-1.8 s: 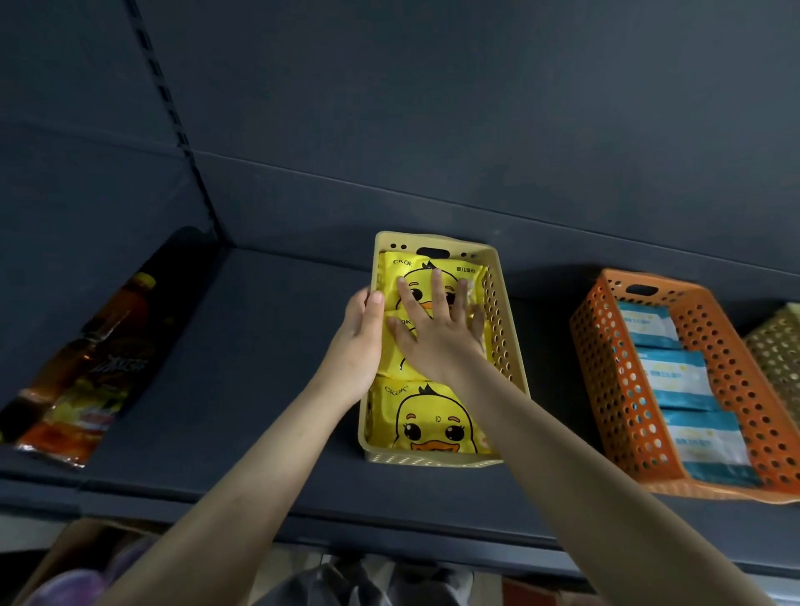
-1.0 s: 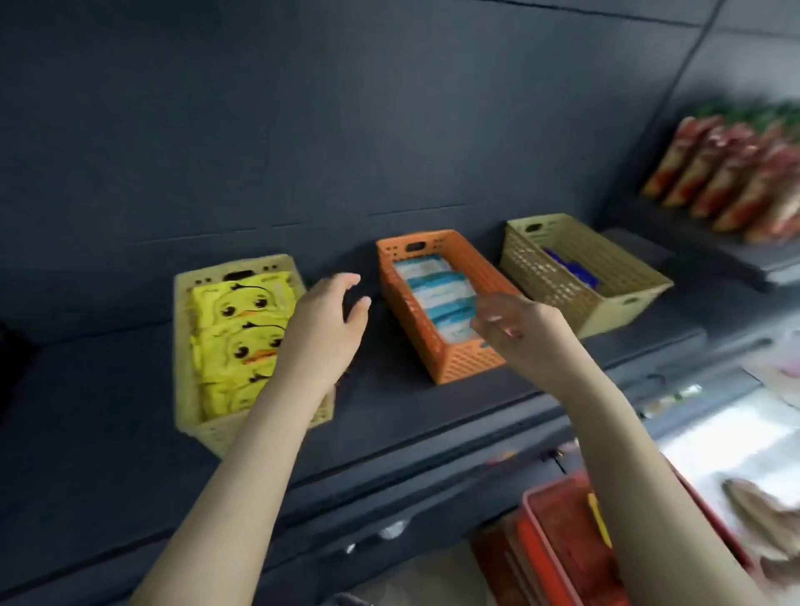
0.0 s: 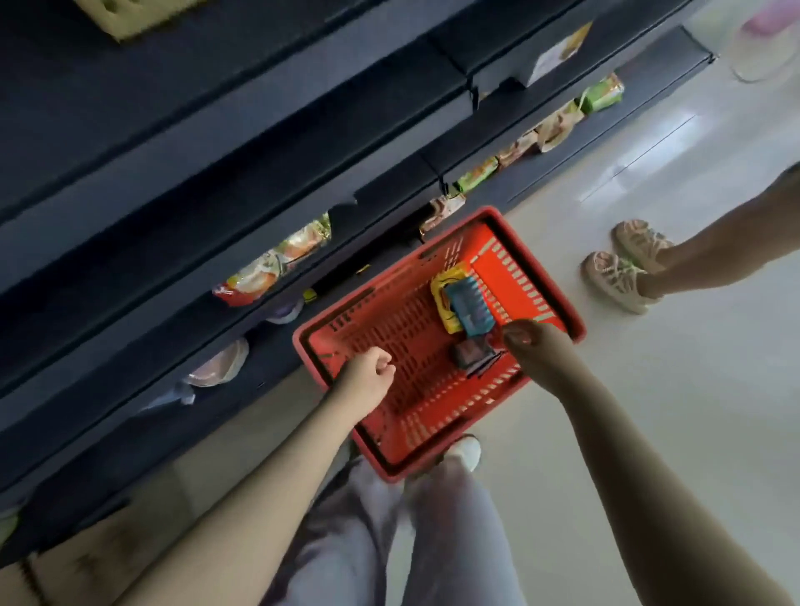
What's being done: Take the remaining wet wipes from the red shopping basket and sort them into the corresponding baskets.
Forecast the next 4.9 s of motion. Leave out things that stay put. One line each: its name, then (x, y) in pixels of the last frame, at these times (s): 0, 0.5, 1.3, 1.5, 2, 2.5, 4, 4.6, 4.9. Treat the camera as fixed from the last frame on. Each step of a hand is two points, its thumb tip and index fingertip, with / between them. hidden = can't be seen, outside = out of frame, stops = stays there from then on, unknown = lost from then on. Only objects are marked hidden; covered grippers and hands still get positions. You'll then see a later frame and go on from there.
yellow duck wet wipes pack: (446, 297) (449, 291) (433, 274) (160, 343) hidden hidden hidden hidden hidden
teal and white wet wipes pack: (470, 306) (466, 300) (590, 228) (534, 151) hidden hidden outside outside outside
left hand: (393, 365)/(391, 361) (450, 301)/(434, 303) (384, 304)/(389, 315) (142, 372)/(131, 390) unknown
right hand: (503, 339)/(500, 338) (471, 317)/(481, 308) (589, 223)/(537, 209) (616, 46)/(411, 138) unknown

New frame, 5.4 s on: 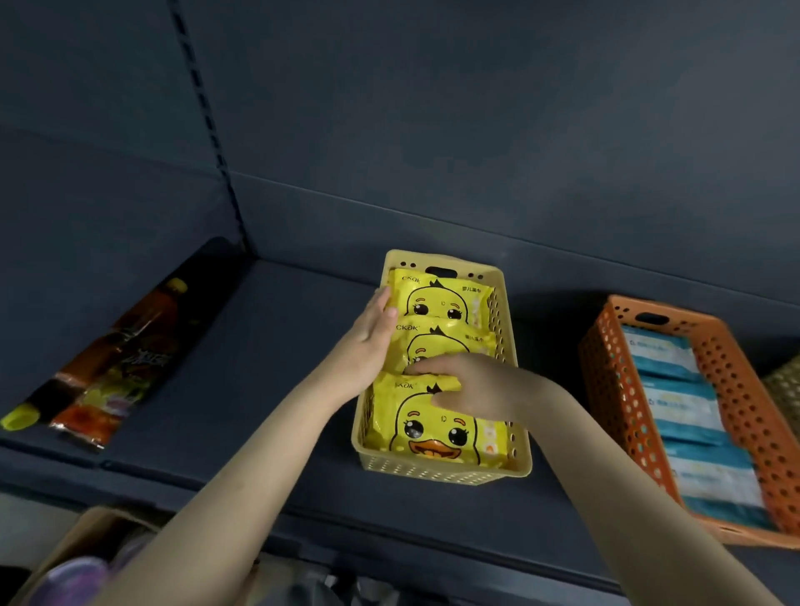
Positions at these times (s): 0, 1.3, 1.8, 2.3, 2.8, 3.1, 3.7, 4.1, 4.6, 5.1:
yellow duck wet wipes pack: (438, 422) (462, 429) stops
left hand: (399, 303)/(392, 279) (396, 305)/(392, 279) (395, 305)/(391, 279) (395, 307)/(390, 281) (389, 303)/(390, 279) (387, 302)/(390, 278) (503, 340)/(501, 317) outside outside outside
right hand: (429, 393)/(403, 364) (413, 355)/(405, 326) (406, 372)/(417, 319) (423, 398)/(426, 331) (388, 390)/(428, 330) (375, 394)/(417, 335) (635, 439)/(638, 394) outside outside outside

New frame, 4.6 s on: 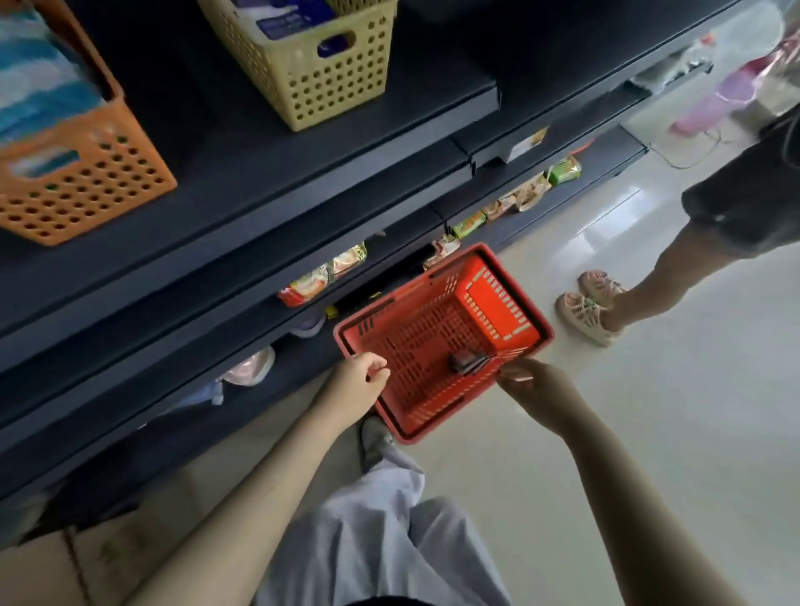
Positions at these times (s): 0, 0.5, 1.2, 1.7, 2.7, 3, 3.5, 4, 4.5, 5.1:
teal and white wet wipes pack: (466, 361) (466, 361) (466, 361) (445, 353) (421, 264) (251, 237) (44, 115) outside (68, 152) (22, 96)
blue and white alcohol wipes pack: hidden (474, 359) (474, 359) (463, 353) (466, 324) (256, 372) outside outside outside outside
blue and white alcohol wipes pack: hidden (477, 362) (477, 362) (471, 361) (474, 349) (253, 446) outside outside outside outside
left hand: (385, 372)/(385, 366) (439, 355)/(436, 366) (453, 360)/(437, 366) (443, 365)/(437, 361) (411, 283)/(422, 282) (234, 343)/(238, 325) outside outside outside outside
right hand: (501, 382)/(497, 375) (483, 337)/(482, 338) (476, 350)/(472, 349) (457, 343)/(464, 344) (427, 226)/(415, 217) (253, 206)/(249, 199) outside/(13, 84) outside (7, 134)/outside (4, 69)/(27, 47)

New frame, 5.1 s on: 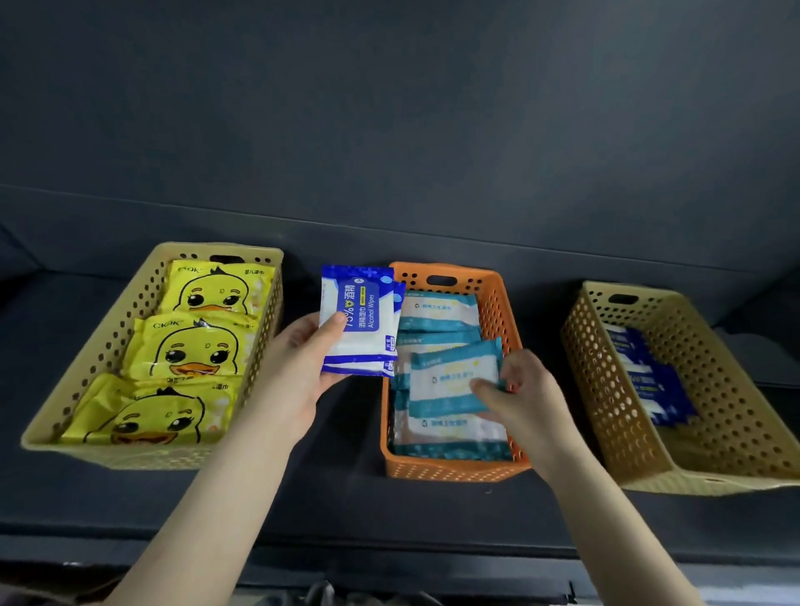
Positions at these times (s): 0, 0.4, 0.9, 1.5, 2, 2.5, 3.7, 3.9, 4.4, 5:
teal and white wet wipes pack: (455, 379) (441, 424) (456, 428) stops
blue and white alcohol wipes pack: (358, 314) (364, 318) (361, 311) (375, 318) (478, 327) (674, 325) (627, 332) stops
blue and white alcohol wipes pack: (362, 360) (367, 364) (359, 357) (345, 367) (440, 327) (584, 313) (601, 319) (658, 329) (667, 378) (651, 377)
left hand: (344, 315)/(343, 315) (351, 316)/(352, 314) (346, 306)/(345, 304) (354, 321)/(358, 303) (463, 313)/(465, 301) (575, 300)/(568, 296) (571, 272)/(570, 285) (634, 280)/(631, 294) (611, 320)/(600, 286) (614, 320)/(602, 288)
right hand: (474, 381)/(499, 378) (455, 418)/(469, 380) (427, 390)/(431, 331) (460, 310)/(451, 303) (503, 326)/(512, 322) (700, 336)/(696, 335) (667, 320)/(661, 334) (669, 326)/(658, 320) (648, 394)/(656, 397) (663, 390)/(698, 397)

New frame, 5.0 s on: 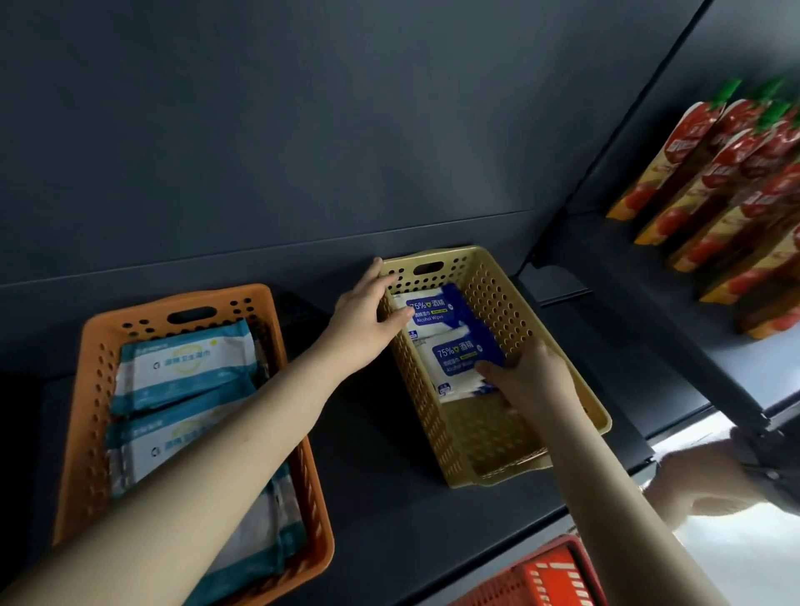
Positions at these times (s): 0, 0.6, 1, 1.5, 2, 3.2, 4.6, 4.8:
left hand: (412, 305)/(398, 267) (335, 285)/(342, 260) outside outside outside outside outside outside
right hand: (476, 365)/(509, 359) (428, 299)/(435, 272) outside outside outside outside outside outside

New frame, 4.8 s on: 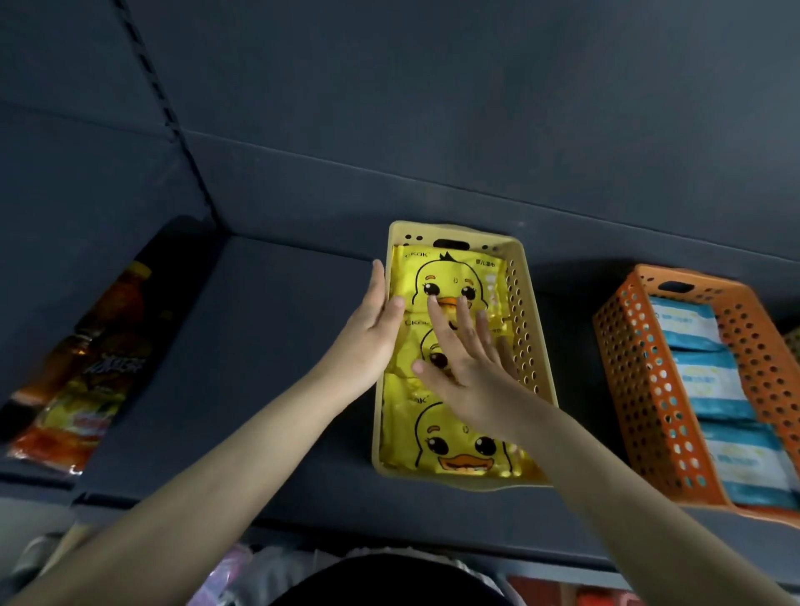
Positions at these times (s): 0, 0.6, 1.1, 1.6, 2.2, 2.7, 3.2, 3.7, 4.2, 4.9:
left hand: (406, 290)/(383, 254) (402, 292)/(387, 258) (432, 453)/(441, 370) (421, 449)/(428, 363) (440, 432)/(445, 333) (432, 410)/(432, 312) (448, 356)/(448, 286) (410, 317)/(393, 262) (416, 318)/(400, 255) (700, 363)/(680, 306)
right hand: (411, 362)/(431, 294) (395, 432)/(409, 344) (501, 458)/(471, 378) (503, 443)/(480, 372) (498, 435)/(466, 351) (485, 394)/(470, 331) (463, 354)/(464, 297) (416, 387)/(438, 321) (442, 358)/(470, 290) (679, 359)/(698, 317)

